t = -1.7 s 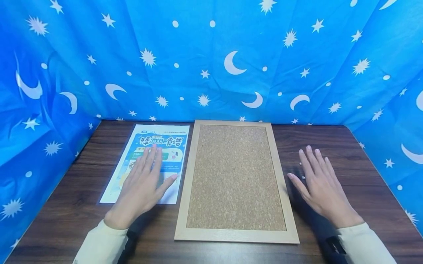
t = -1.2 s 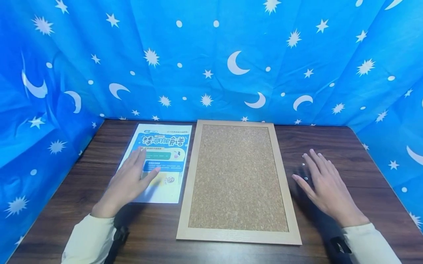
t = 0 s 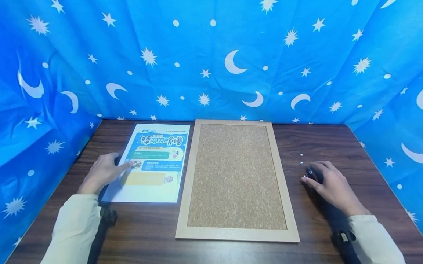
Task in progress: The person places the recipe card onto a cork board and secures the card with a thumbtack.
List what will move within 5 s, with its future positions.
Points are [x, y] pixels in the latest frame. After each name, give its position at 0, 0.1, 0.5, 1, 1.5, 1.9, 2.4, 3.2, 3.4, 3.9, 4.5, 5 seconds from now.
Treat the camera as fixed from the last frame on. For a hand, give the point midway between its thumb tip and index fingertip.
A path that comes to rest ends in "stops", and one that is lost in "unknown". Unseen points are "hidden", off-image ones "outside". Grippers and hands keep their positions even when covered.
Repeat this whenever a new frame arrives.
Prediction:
laminated recipe card: [150, 160] [150, 160] [150, 160] [150, 160] [150, 160] [150, 160] [143, 158] [154, 147] [168, 148] [197, 151] [222, 160] [230, 161]
silver thumbtack: hidden hidden [310, 172] [310, 172] [310, 172] [309, 171] [309, 171] [308, 168] [309, 166] [304, 160] [293, 152] [285, 148]
left hand: [117, 158] [116, 159] [116, 164] [117, 165] [115, 165] [110, 163] [104, 159] [113, 150] [125, 150] [155, 152] [180, 157] [188, 162]
right hand: [295, 170] [296, 170] [300, 172] [300, 171] [298, 171] [298, 171] [298, 170] [298, 167] [298, 166] [294, 161] [283, 152] [275, 148]

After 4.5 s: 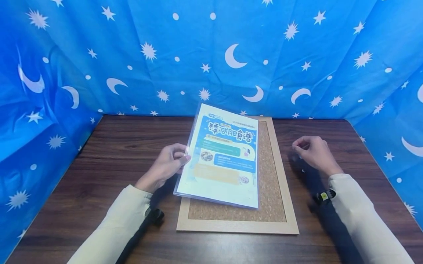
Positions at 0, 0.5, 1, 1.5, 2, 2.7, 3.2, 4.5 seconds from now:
laminated recipe card: [222, 155] [230, 156] [234, 162] stops
silver thumbtack: [293, 147] [285, 143] [277, 142] [269, 141] [264, 140] [252, 140] [232, 138] [213, 131]
left hand: [180, 152] [188, 157] [193, 164] [194, 164] [194, 163] [201, 166] [203, 170] [203, 171]
right hand: [283, 147] [275, 143] [268, 142] [260, 141] [254, 142] [243, 142] [223, 138] [204, 130]

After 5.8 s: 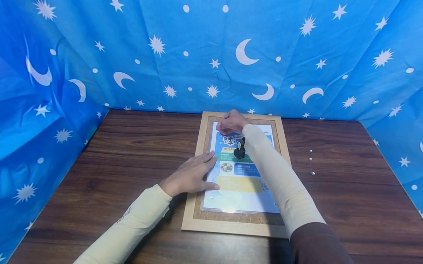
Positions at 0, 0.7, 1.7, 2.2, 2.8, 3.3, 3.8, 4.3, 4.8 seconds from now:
right hand: [209, 127] [210, 127] [210, 126] [213, 125] [238, 121] [268, 127] [293, 139] [299, 149] [300, 148]

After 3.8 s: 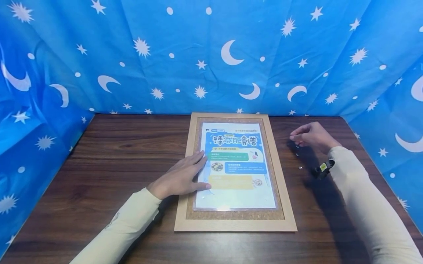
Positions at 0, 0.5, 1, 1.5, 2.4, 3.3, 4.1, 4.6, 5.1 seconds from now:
silver thumbtack: [297, 146] [297, 146] [297, 146] [296, 142] [287, 137] [274, 133] [267, 131] [262, 130] [257, 127]
right hand: [280, 137] [286, 146] [287, 145] [285, 141] [276, 136] [264, 132] [256, 131] [252, 128] [249, 127]

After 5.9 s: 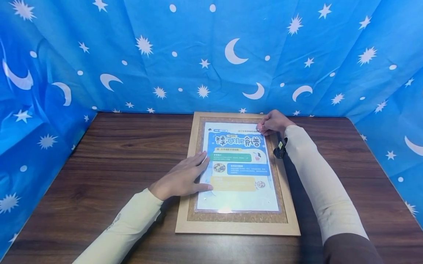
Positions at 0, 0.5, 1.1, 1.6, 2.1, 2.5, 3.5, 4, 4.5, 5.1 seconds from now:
silver thumbtack: [302, 156] [302, 156] [302, 156] [302, 156] [302, 156] [302, 156] [302, 156] [302, 156] [301, 155] [297, 148]
right hand: [249, 128] [249, 129] [249, 128] [249, 129] [248, 129] [248, 128] [275, 135] [289, 151] [290, 155] [286, 149]

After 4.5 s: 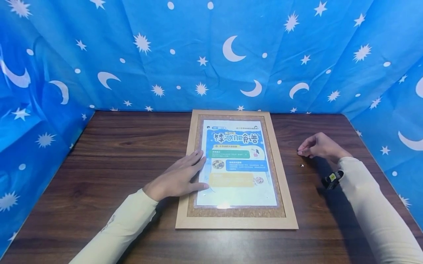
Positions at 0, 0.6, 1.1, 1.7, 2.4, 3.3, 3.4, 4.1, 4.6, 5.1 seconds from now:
silver thumbtack: [298, 152] [294, 145] [281, 141] [268, 143] [254, 149] [232, 164] [229, 167] [212, 185] [207, 193] [204, 195]
right hand: [287, 152] [284, 146] [271, 141] [258, 144] [245, 150] [223, 165] [220, 168] [204, 184] [199, 190] [198, 192]

